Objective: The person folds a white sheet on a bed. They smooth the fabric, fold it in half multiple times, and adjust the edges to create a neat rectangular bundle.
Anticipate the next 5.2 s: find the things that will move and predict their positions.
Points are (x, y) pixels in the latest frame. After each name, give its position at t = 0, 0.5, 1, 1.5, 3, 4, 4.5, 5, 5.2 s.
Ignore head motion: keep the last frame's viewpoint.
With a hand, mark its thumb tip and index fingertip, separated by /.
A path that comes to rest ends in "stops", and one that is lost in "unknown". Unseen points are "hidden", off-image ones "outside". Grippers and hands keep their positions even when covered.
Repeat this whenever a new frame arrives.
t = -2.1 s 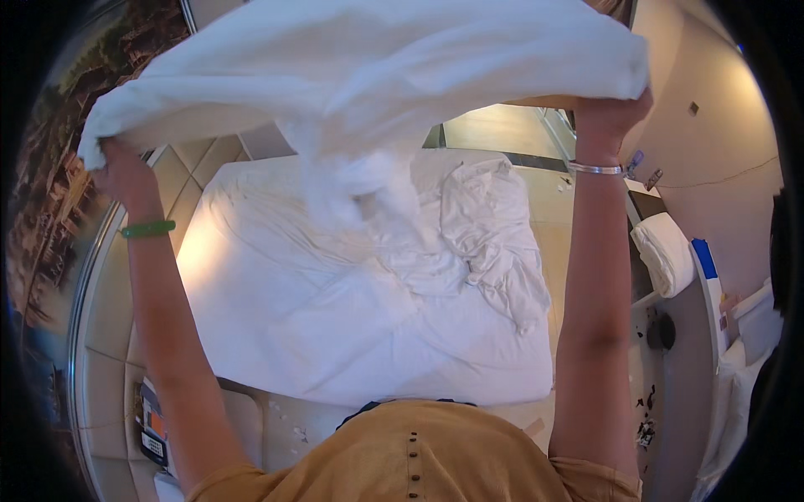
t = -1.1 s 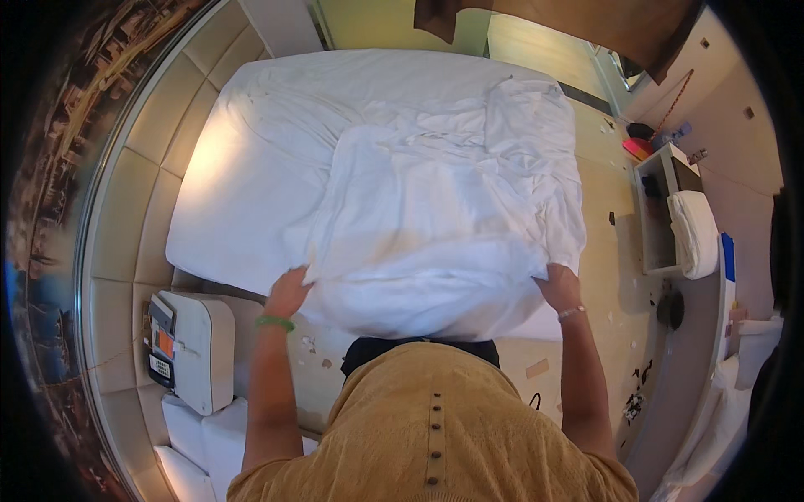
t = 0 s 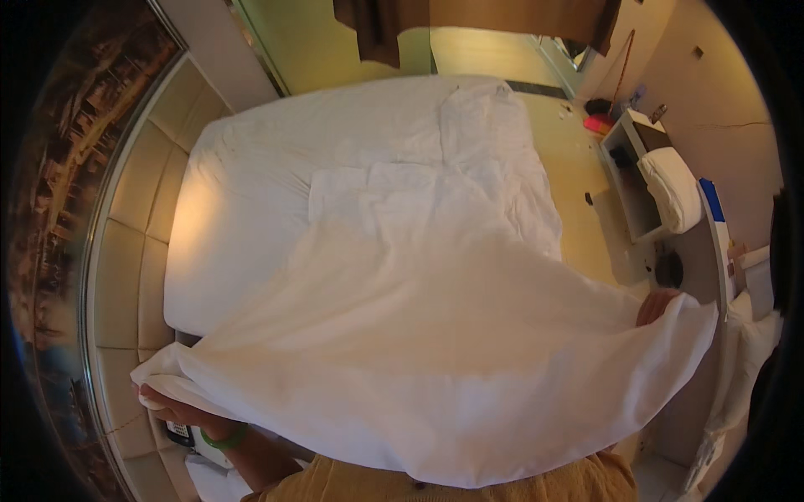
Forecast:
plain white sheet: (427, 333) (410, 254) (418, 242) (394, 249) (405, 234) (390, 258) (416, 250) (412, 224) (407, 260)
left hand: (169, 374)/(138, 379) (279, 258)/(275, 259) (377, 224)/(363, 205) (328, 284)/(310, 280) (379, 206)/(374, 191) (310, 319)/(308, 325) (330, 304)/(333, 303) (252, 272)/(260, 263) (286, 336)/(292, 333)
right hand: (636, 331)/(640, 302) (539, 287)/(537, 292) (464, 234)/(475, 211) (487, 233)/(496, 214) (420, 218)/(415, 201) (456, 306)/(454, 285) (516, 296)/(519, 302) (564, 238)/(564, 233) (530, 303)/(537, 306)

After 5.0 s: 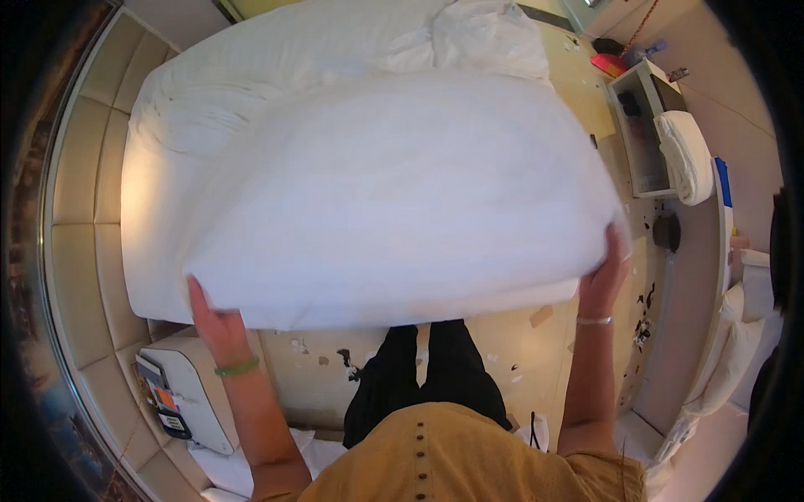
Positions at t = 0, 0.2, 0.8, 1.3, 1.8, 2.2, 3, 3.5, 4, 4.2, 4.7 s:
plain white sheet: (408, 201) (396, 224) (394, 223) (453, 203) (457, 196) (438, 217) (470, 195) (451, 194) (457, 256) (454, 246) (457, 236)
left hand: (191, 282)/(200, 263) (254, 334)/(260, 325) (338, 302)/(316, 291) (486, 329)/(492, 309) (435, 292)/(424, 272) (397, 314)/(381, 309) (375, 221)/(391, 221) (399, 230)/(371, 223) (401, 291)/(384, 284) (399, 242)/(387, 236) (426, 268)/(421, 245)
right hand: (613, 229)/(609, 218) (545, 280)/(552, 283) (389, 249)/(380, 256) (512, 195)/(485, 199) (494, 194)/(506, 175) (488, 294)/(505, 284) (518, 227)/(502, 231) (494, 215)/(506, 222) (519, 255)/(527, 248) (497, 220)/(504, 217) (457, 259)/(456, 236)

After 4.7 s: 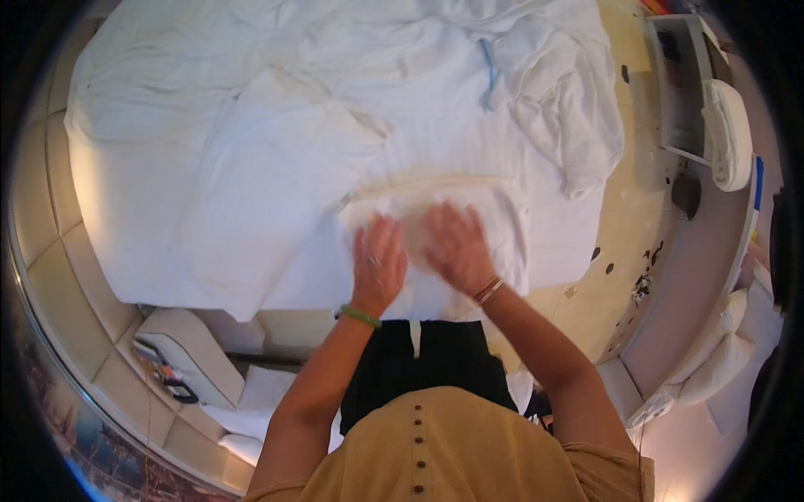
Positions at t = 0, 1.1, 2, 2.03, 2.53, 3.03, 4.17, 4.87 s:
plain white sheet: (433, 245) (437, 312) stops
white pillowcase: (502, 19) (502, 19) (385, 173) (377, 190) (499, 297) (348, 352) (368, 337) hidden
white sheet with blue stripe: (408, 50) (389, 56) (378, 25) stops
right hand: (439, 240)/(439, 210) (447, 242)/(451, 236) (426, 377)/(395, 366) (431, 407)/(395, 394) (570, 243)/(508, 232) (387, 463)/(351, 397) (469, 447)/(437, 358) unknown

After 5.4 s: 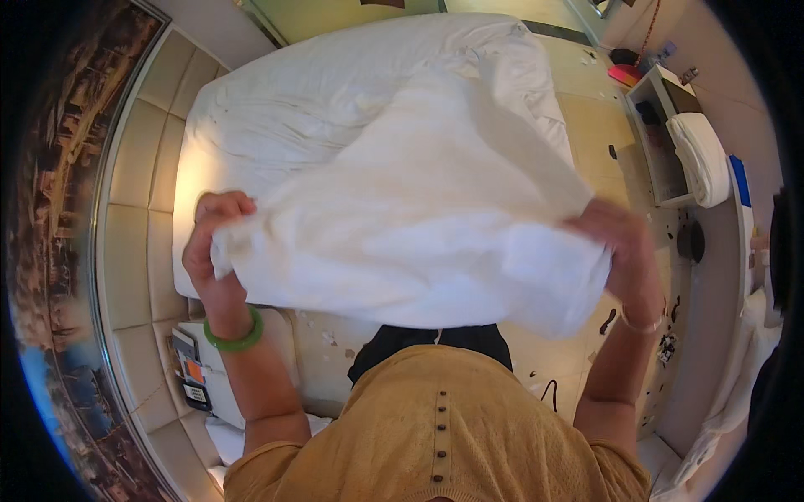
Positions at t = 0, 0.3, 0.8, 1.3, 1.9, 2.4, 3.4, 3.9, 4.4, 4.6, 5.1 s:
white pillowcase: (421, 220) (432, 271) (473, 199) (476, 190) (470, 163) (459, 264) (456, 237) (367, 159) (350, 159) stops
white sheet with blue stripe: (333, 125) (333, 125) (333, 125) (333, 125) (333, 125) (333, 125) (333, 125) (333, 125) (426, 117) (427, 109) (439, 122)
left hand: (250, 230)/(248, 220) (332, 308)/(336, 297) (403, 168)/(403, 163) (412, 224)/(395, 217) (393, 170)/(393, 167) (382, 313)/(388, 307) (407, 272)/(400, 286) (281, 233)/(285, 228) (353, 288)/(357, 287) (400, 252)/(406, 255) (398, 197)/(414, 196)
right hand: (572, 247)/(570, 225) (513, 340)/(499, 337) (537, 239)/(527, 237) (531, 241)/(529, 257) (554, 195)/(557, 206) (547, 272)/(551, 276) (519, 249)/(526, 258) (439, 146)/(440, 153) (474, 202)/(476, 181) (487, 179)/(482, 180) (455, 251)/(442, 259)

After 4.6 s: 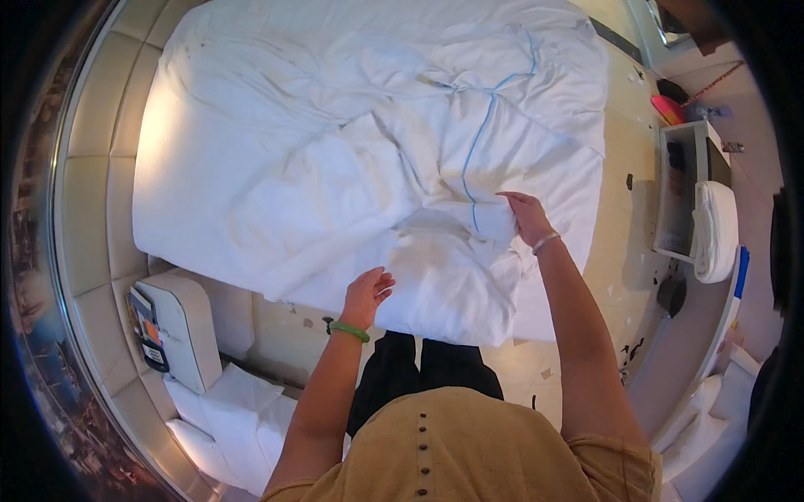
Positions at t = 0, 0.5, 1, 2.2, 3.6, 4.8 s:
white sheet with blue stripe: (459, 132) (450, 166) (442, 184) (506, 227) (511, 197) (456, 181)
left hand: (375, 270)/(381, 269) (385, 227)/(406, 222) (434, 329)/(450, 315) (451, 457)/(493, 402) (491, 295)/(521, 293) (423, 307)/(393, 280)
right hand: (498, 204)/(492, 201) (440, 306)/(422, 310) (561, 195)/(509, 168) (645, 268)/(615, 248) (538, 294)/(508, 288) (491, 297)/(487, 299)

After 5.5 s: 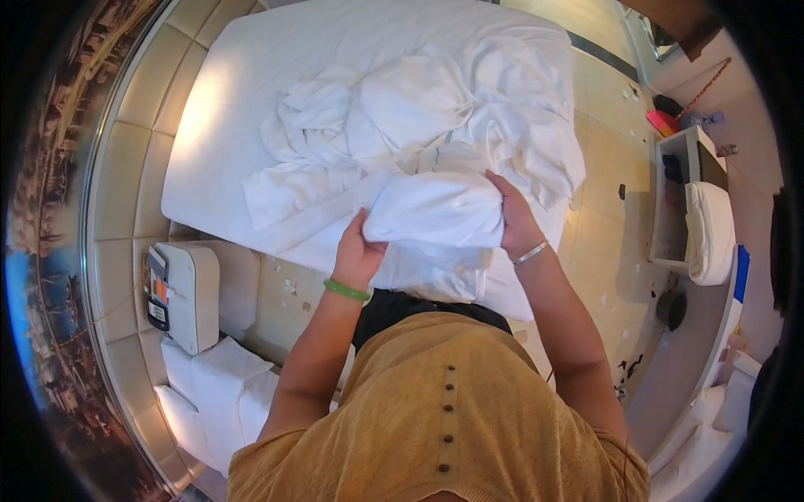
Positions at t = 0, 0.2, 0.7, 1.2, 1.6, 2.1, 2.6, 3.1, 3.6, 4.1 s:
white sheet with blue stripe: (433, 138) (437, 137) (441, 139) (452, 134) (449, 138) (451, 140) (459, 134) (450, 143) (457, 148) (481, 198)
left hand: (360, 206)/(382, 200) (411, 218)/(435, 219) (403, 198)/(425, 189) (372, 167)/(398, 152) (383, 169)/(410, 160) (468, 228)/(471, 225) (478, 225)/(464, 237) (527, 268)/(526, 195) (521, 249)/(524, 230) (248, 347)/(281, 315)
right hand: (483, 173)/(459, 177) (475, 197)/(456, 196) (468, 225)/(449, 238) (482, 188)/(449, 195) (429, 240)/(427, 224) (512, 162)/(501, 163) (489, 247)/(495, 203) (657, 276)/(668, 256) (532, 241)/(538, 207) (452, 350)/(458, 324)

